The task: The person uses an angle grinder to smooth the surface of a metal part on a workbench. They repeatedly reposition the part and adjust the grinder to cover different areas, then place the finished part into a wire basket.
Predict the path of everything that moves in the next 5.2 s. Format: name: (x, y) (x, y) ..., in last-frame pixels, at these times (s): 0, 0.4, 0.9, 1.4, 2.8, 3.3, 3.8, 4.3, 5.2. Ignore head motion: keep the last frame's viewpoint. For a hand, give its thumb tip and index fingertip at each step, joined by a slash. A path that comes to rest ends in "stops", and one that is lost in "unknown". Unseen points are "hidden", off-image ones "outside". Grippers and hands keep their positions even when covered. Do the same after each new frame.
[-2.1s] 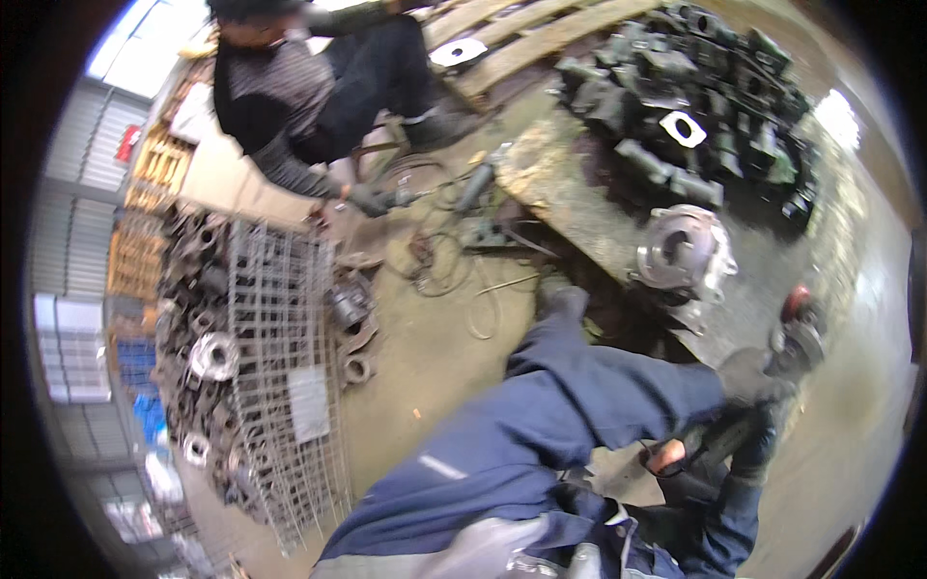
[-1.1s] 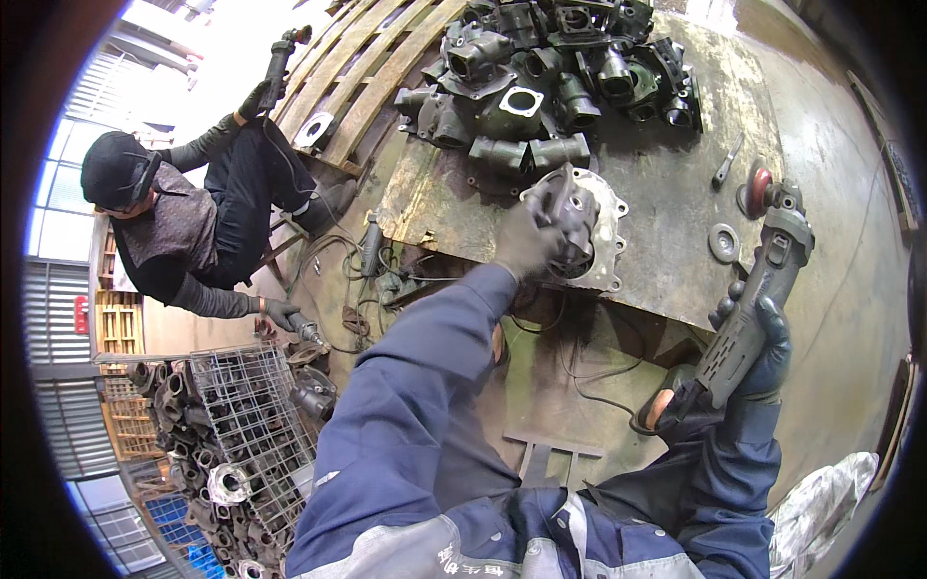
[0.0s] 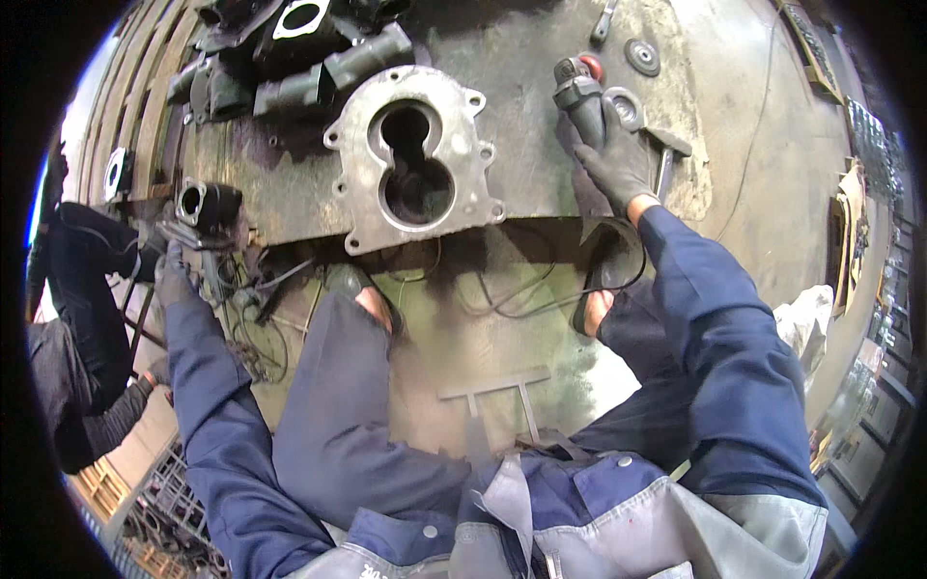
angle grinder with red disc: (591, 127) (592, 152) stops
left hand: (170, 247)/(174, 249) (321, 485)/(292, 435) outside outside (488, 503)/(500, 489) (508, 542)/(519, 526) (528, 522)/(538, 510) (501, 447)/(497, 437) (490, 423)/(486, 408)
right hand: (580, 146)/(610, 102) (584, 161)/(607, 127) (587, 567)/(582, 554) (579, 564)/(573, 559) (572, 480)/(558, 476) (557, 499)/(553, 490) (556, 465)/(561, 454) (548, 445)/(546, 432) (519, 419)/(516, 405)

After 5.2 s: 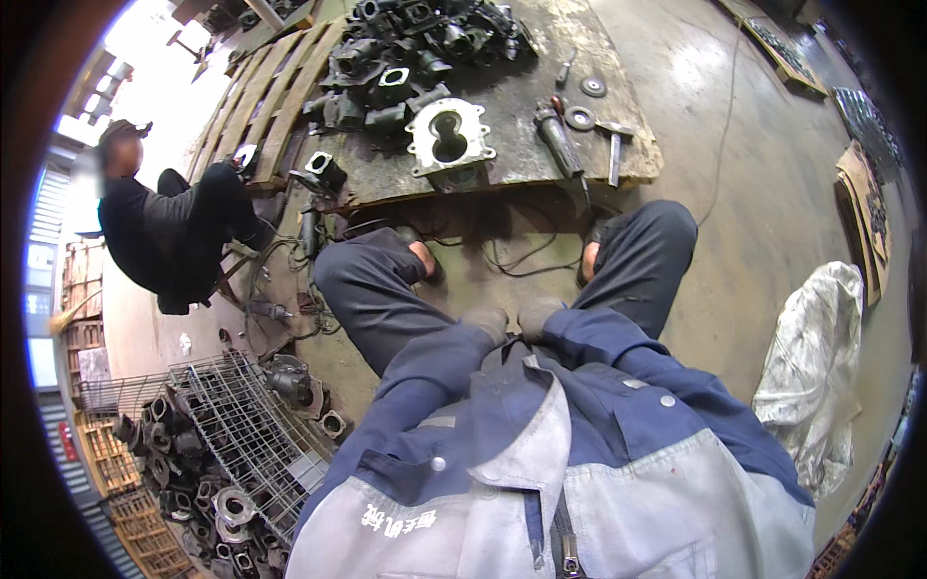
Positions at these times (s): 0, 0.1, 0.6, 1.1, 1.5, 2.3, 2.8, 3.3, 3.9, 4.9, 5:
metal casting with rusty round flange: (288, 379) (288, 379) (288, 379) (288, 379) (288, 379) (288, 379) (288, 379) (288, 379) (290, 377) (306, 262) (309, 196)
left hand: (501, 339)/(499, 331) (500, 337)/(498, 330) (506, 333)/(492, 331) (446, 339)/(439, 323) (477, 309)/(476, 311) (514, 329)/(512, 324) (511, 274)/(503, 257) (342, 386)/(339, 388) (295, 397)/(306, 389) (273, 308)/(284, 298) (266, 241)/(279, 230)
right hand: (525, 332)/(525, 326) (526, 334)/(526, 327) (535, 304)/(541, 298) (528, 357)/(528, 339) (544, 312)/(550, 313) (520, 335)/(523, 317) (532, 264)/(534, 262) (634, 161)/(635, 164) (658, 165)/(666, 164) (474, 170)/(477, 157) (438, 172)/(435, 151)

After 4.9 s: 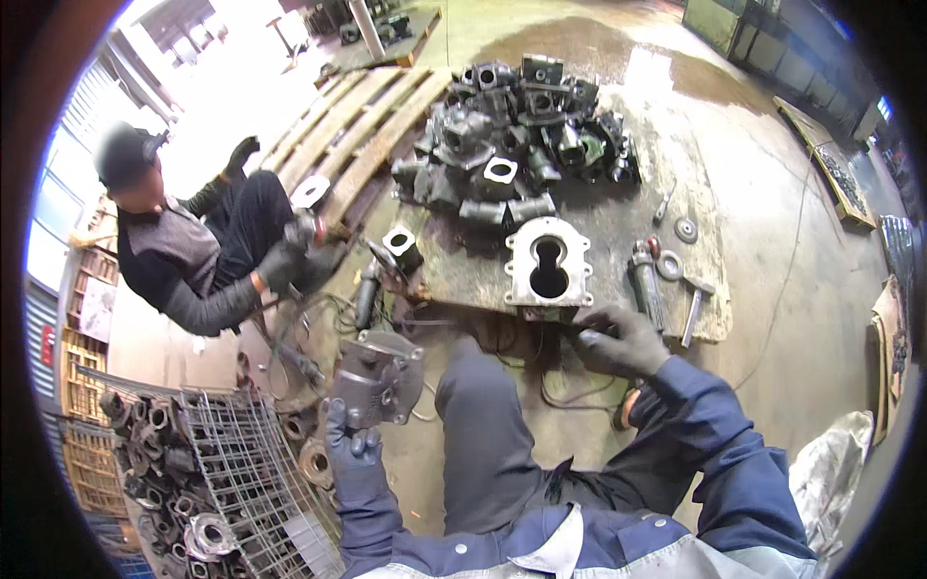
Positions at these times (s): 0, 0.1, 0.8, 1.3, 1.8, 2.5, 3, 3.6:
metal casting with rusty round flange: (378, 378) (413, 326) (579, 252) (565, 258) (570, 252) (569, 248) stops
left hand: (326, 408)/(339, 399) (341, 355)/(359, 345) (543, 253)/(558, 257) (551, 253)/(561, 259) (529, 260)/(538, 264) (528, 262)/(536, 267) (534, 237)/(525, 252) (547, 252)/(534, 258)
right hand: (585, 337)/(587, 318) (554, 338)/(551, 305) (596, 254)/(591, 247) (563, 266)/(567, 258) (574, 286)/(584, 276) (574, 287)/(568, 271) (563, 290)/(566, 266) (569, 284)/(562, 271)

